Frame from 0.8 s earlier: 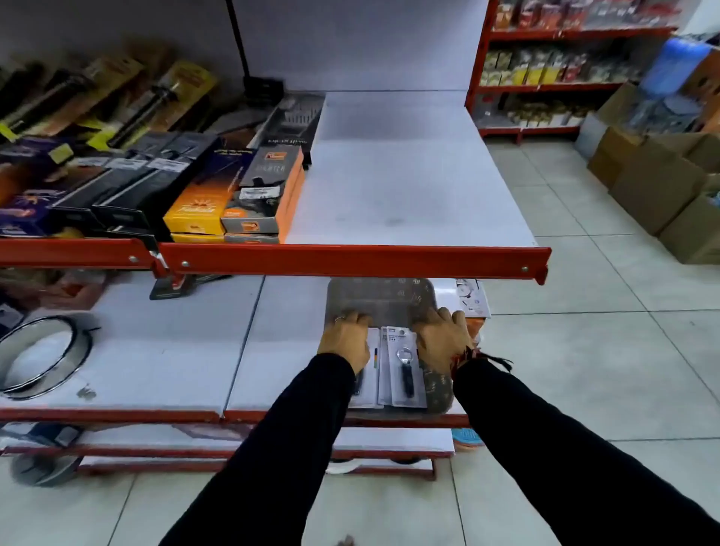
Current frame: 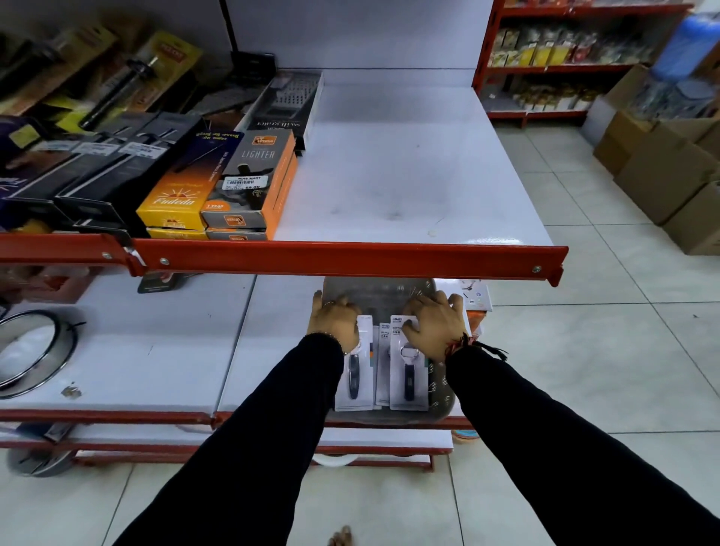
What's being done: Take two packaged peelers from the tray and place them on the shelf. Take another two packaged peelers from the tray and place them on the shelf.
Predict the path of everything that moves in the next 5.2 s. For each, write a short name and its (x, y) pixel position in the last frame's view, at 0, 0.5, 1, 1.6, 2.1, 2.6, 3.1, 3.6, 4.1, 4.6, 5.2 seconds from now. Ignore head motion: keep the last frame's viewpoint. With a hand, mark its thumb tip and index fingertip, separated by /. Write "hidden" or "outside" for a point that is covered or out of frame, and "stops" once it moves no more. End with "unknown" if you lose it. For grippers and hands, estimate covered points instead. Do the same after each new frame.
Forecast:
packaged peeler with dark rounded handle: (356, 364) (353, 372) (345, 336) (326, 157) (332, 205) stops
packaged peeler with dark flat handle: (408, 364) (421, 370) (457, 340) (410, 145) (391, 207) stops
packaged peeler with white rounded handle: hidden hidden (363, 370) (363, 370) (363, 370) (363, 370) (363, 370) (363, 370) (363, 370) (358, 362) (356, 397)
packaged peeler with white flat handle: hidden (394, 368) (394, 368) (394, 368) (394, 368) (394, 368) (394, 368) (394, 368) (394, 368) (396, 364) (431, 383)
left hand: (350, 322)/(355, 311) (340, 332)/(350, 313) (317, 251)/(333, 235) (311, 72)/(324, 65) (333, 160)/(339, 150) (339, 140)/(340, 146) (368, 293)/(367, 292) (364, 339)/(359, 322) (363, 338)/(366, 322) (350, 332)/(357, 320) (335, 328)/(356, 299)
right hand: (410, 322)/(410, 312) (437, 331)/(426, 316) (476, 273)/(454, 253) (443, 57)/(426, 42) (392, 157)/(381, 160) (400, 148)/(399, 156) (407, 325)/(408, 317) (404, 335)/(391, 312) (395, 331)/(399, 320) (406, 326)/(396, 316) (449, 335)/(422, 302)

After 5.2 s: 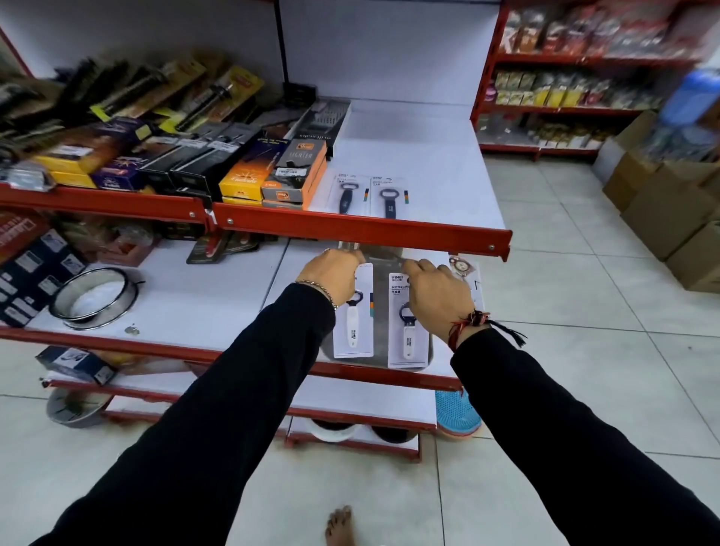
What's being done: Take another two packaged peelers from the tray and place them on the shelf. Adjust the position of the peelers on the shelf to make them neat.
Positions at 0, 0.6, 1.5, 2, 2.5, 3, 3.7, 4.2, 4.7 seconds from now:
packaged peeler with white rounded handle: (353, 313) (415, 172) (438, 183) (429, 181) stops
packaged peeler with white flat handle: (408, 322) (480, 182) (476, 203) stops
left hand: (343, 276)/(360, 261) (405, 135)/(421, 119) (432, 189)/(434, 174) (397, 164)/(406, 161) (346, 211)/(349, 184) (345, 214)/(352, 185) (439, 219)/(432, 194) (431, 223)/(429, 191) (432, 220)/(430, 190)
right hand: (423, 288)/(407, 266) (511, 132)/(495, 114) (478, 170)/(465, 169) (459, 159)/(451, 156) (391, 210)/(389, 186) (385, 213)/(382, 189) (472, 217)/(466, 194) (462, 213)/(460, 192) (462, 216)/(459, 193)

